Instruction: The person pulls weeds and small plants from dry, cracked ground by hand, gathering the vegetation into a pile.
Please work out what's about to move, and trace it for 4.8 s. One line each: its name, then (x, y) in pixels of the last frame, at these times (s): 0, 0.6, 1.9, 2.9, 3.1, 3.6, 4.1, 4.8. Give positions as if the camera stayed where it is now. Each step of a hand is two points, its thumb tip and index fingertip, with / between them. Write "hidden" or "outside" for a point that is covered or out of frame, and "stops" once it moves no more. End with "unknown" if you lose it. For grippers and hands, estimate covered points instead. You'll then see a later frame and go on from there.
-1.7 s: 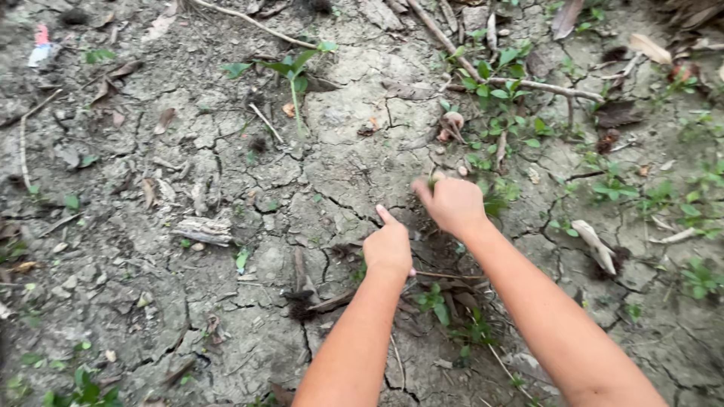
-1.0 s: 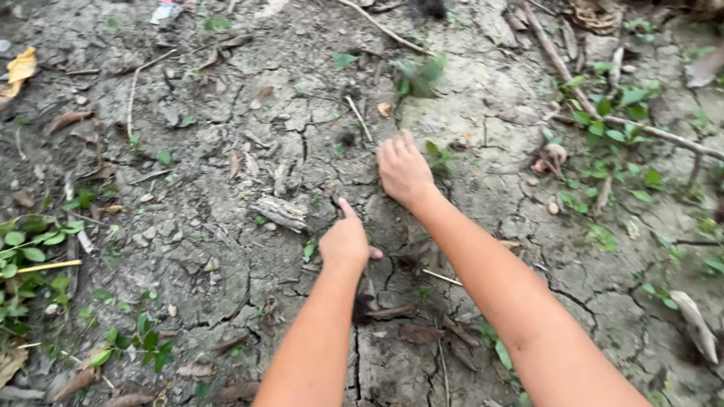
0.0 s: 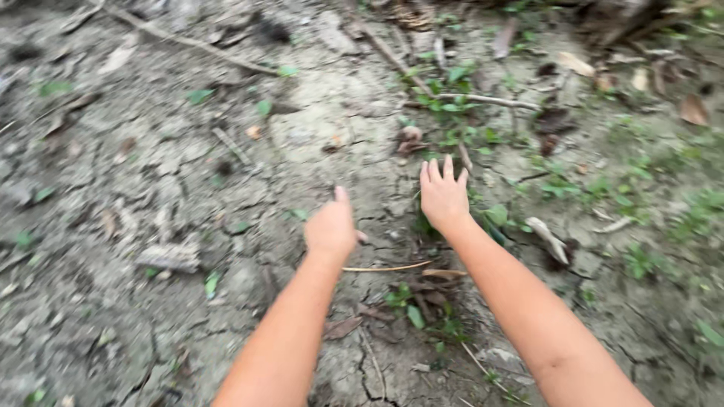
bunch of broad-leaved weeds and debris: (469, 222) (450, 154) (457, 229) (472, 302) (520, 287) (528, 314) (514, 306) (566, 274)
short thick pale stick: (547, 240) (547, 240) (547, 240) (547, 240) (547, 240) (547, 240) (547, 240) (567, 229)
thin tan twig: (387, 268) (387, 268) (387, 268) hidden hidden (485, 298) (584, 386) (716, 340)
left hand: (358, 234)/(334, 200) (402, 263)/(377, 193) (396, 249)/(374, 189) (423, 338)/(415, 283) (404, 281)/(412, 269) (424, 322)/(408, 273) (398, 305)/(414, 286) (470, 250)/(470, 223)
right hand: (426, 186)/(428, 167) (445, 205)/(452, 201) (460, 183)/(469, 196) (423, 319)/(420, 294) (475, 280)/(469, 267) (474, 297)/(485, 296) (468, 319)/(465, 303) (519, 269)/(507, 246)

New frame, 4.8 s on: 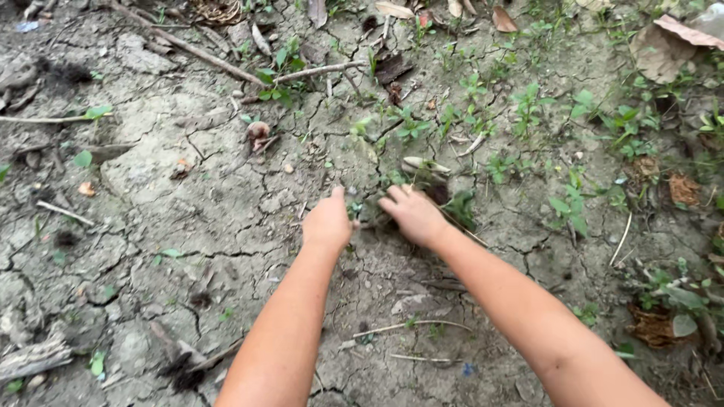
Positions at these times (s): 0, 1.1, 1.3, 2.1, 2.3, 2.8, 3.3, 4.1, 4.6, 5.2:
bunch of broad-leaved weeds and debris: (439, 206) (426, 216) (446, 180) (407, 195) (404, 202) (387, 189) (189, 224) outside outside hidden
short thick pale stick: (425, 166) hidden hidden (438, 183) (392, 226) (373, 203) (168, 250) hidden hidden hidden
thin tan twig: (462, 226) (447, 217) (443, 215) (443, 215) hidden hidden hidden hidden hidden hidden
left hand: (348, 220)/(340, 195) (345, 200)/(339, 169) (346, 200)/(339, 171) (344, 203)/(337, 171) (340, 206)/(333, 175) (296, 238)/(282, 203) outside outside outside outside
right hand: (400, 218)/(382, 202) (385, 206)/(389, 201) (421, 161)/(420, 145) (387, 187)/(382, 168) (377, 186)/(380, 181) (364, 164)/(365, 154) (87, 220)/(103, 203) outside outside (258, 38)/(257, 12)

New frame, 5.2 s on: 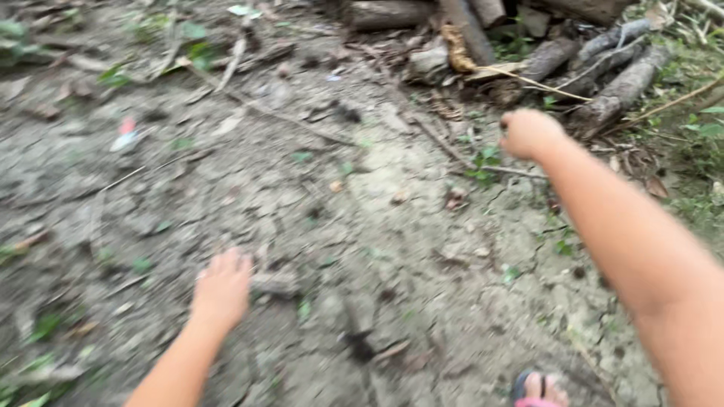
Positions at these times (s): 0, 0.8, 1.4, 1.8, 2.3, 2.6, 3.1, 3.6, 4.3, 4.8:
bunch of small green weeds: (484, 166) (484, 166) (502, 133) (486, 142) (487, 147) (489, 140) (494, 126) (497, 127) (571, 133) (538, 169)
left hand: (240, 286)/(244, 256) (495, 227)/(496, 203) (485, 222)/(485, 201) (486, 223)/(484, 203) (490, 223)/(488, 200) (488, 224)/(485, 202) (489, 225)/(486, 202) (487, 222)/(485, 201) (497, 228)/(510, 208) (497, 231)/(500, 212)
right hand: (506, 144)/(509, 129) (489, 162)/(486, 144) (492, 141)/(490, 153) (496, 155)/(491, 152) (492, 162)/(492, 167) (492, 162)/(491, 172) (488, 154)/(497, 156) (491, 147)/(491, 155) (566, 155)/(565, 154) (541, 195)/(541, 197)

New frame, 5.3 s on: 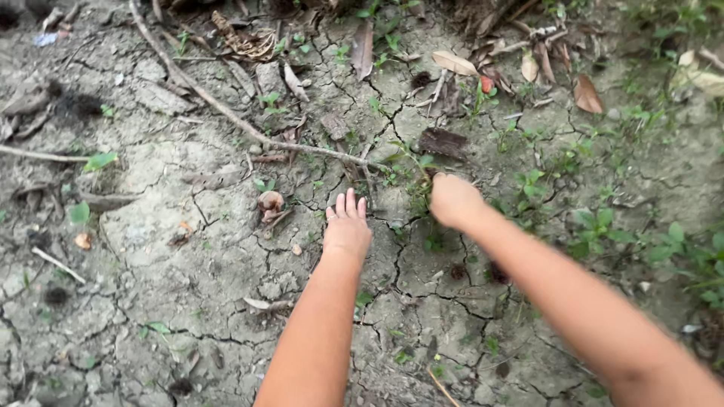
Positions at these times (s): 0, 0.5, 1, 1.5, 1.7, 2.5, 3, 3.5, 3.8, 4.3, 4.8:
bunch of small green weeds: (416, 167) (402, 176) (461, 189) (489, 100) (470, 94) (436, 57) (390, 20) (376, 61) (404, 84) (377, 45) (387, 66)
left hand: (361, 224)/(360, 198) (357, 223)/(358, 195) (351, 226)/(357, 193) (359, 217)/(355, 219) (388, 177)/(388, 177) (343, 112)/(335, 46) (346, 114)/(337, 49) (344, 115)/(336, 50) (343, 117)/(336, 57) (344, 89)/(338, 56) (348, 80)/(339, 51)
right hand: (442, 196)/(444, 191) (415, 203)/(421, 201) (445, 212)/(451, 204) (461, 122)/(496, 112) (469, 124)/(469, 117) (447, 94)/(447, 82) (388, 35)/(392, 22) (373, 63)/(379, 76) (398, 87)/(411, 88) (369, 58)/(377, 66) (375, 75)/(383, 82)

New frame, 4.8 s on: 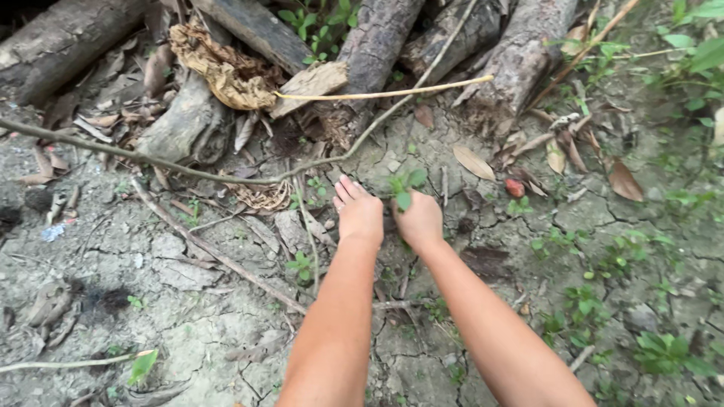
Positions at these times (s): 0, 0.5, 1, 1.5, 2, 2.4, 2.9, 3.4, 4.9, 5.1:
bunch of small green weeds: (405, 188) (396, 170) (413, 167) (450, 173) (386, 170) (388, 192) (409, 180) (411, 244) (562, 212) (523, 222)
long brown dead leaf: hidden hidden (393, 217) (393, 217) (393, 217) (393, 217) (393, 217) (395, 228) (497, 261) (497, 261)
left hand: (366, 206)/(351, 179) (364, 208)/(351, 182) (364, 210)/(350, 182) (365, 206)/(351, 182) (362, 204)/(350, 180) (363, 204)/(350, 180) (370, 232)/(351, 185) (369, 241)/(350, 180) (460, 217)/(465, 190) (458, 219)/(466, 189)
right hand: (394, 201)/(403, 202) (385, 188)/(394, 186) (407, 176)/(410, 183) (438, 182)/(439, 186) (386, 186)/(393, 189) (394, 195)/(395, 186) (403, 188)/(401, 189) (399, 258)/(422, 230) (549, 207)/(554, 205) (514, 231)/(511, 226)

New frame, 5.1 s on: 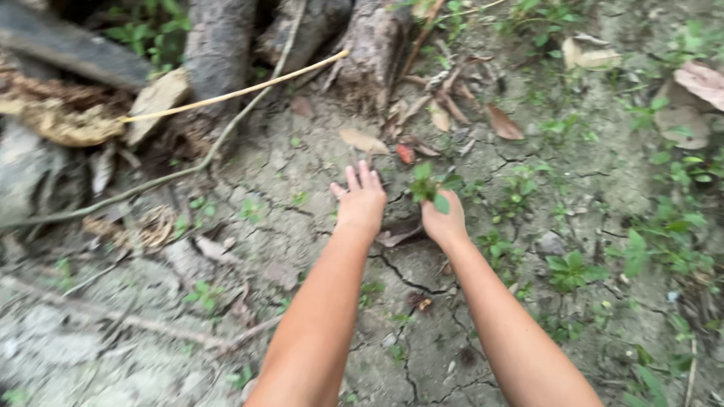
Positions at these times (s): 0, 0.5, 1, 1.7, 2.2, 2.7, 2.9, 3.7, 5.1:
bunch of small green weeds: (431, 187) (309, 188) (353, 189) (263, 227) (260, 235) (259, 237) (257, 239) (434, 222) (322, 195)
left hand: (371, 200)/(370, 170) (258, 233)/(239, 222) (269, 220)/(268, 214) (222, 218)/(200, 195) (216, 208)/(230, 224) (209, 221)/(201, 222) (212, 227)/(209, 231) (391, 239)/(400, 221) (424, 242)/(427, 210)
right hand: (424, 198)/(422, 194) (301, 206)/(318, 194) (342, 195)/(346, 196) (274, 232)/(269, 215) (270, 235)/(266, 222) (267, 234)/(265, 228) (267, 238)/(268, 227) (450, 229)/(450, 201) (460, 208)/(461, 184)

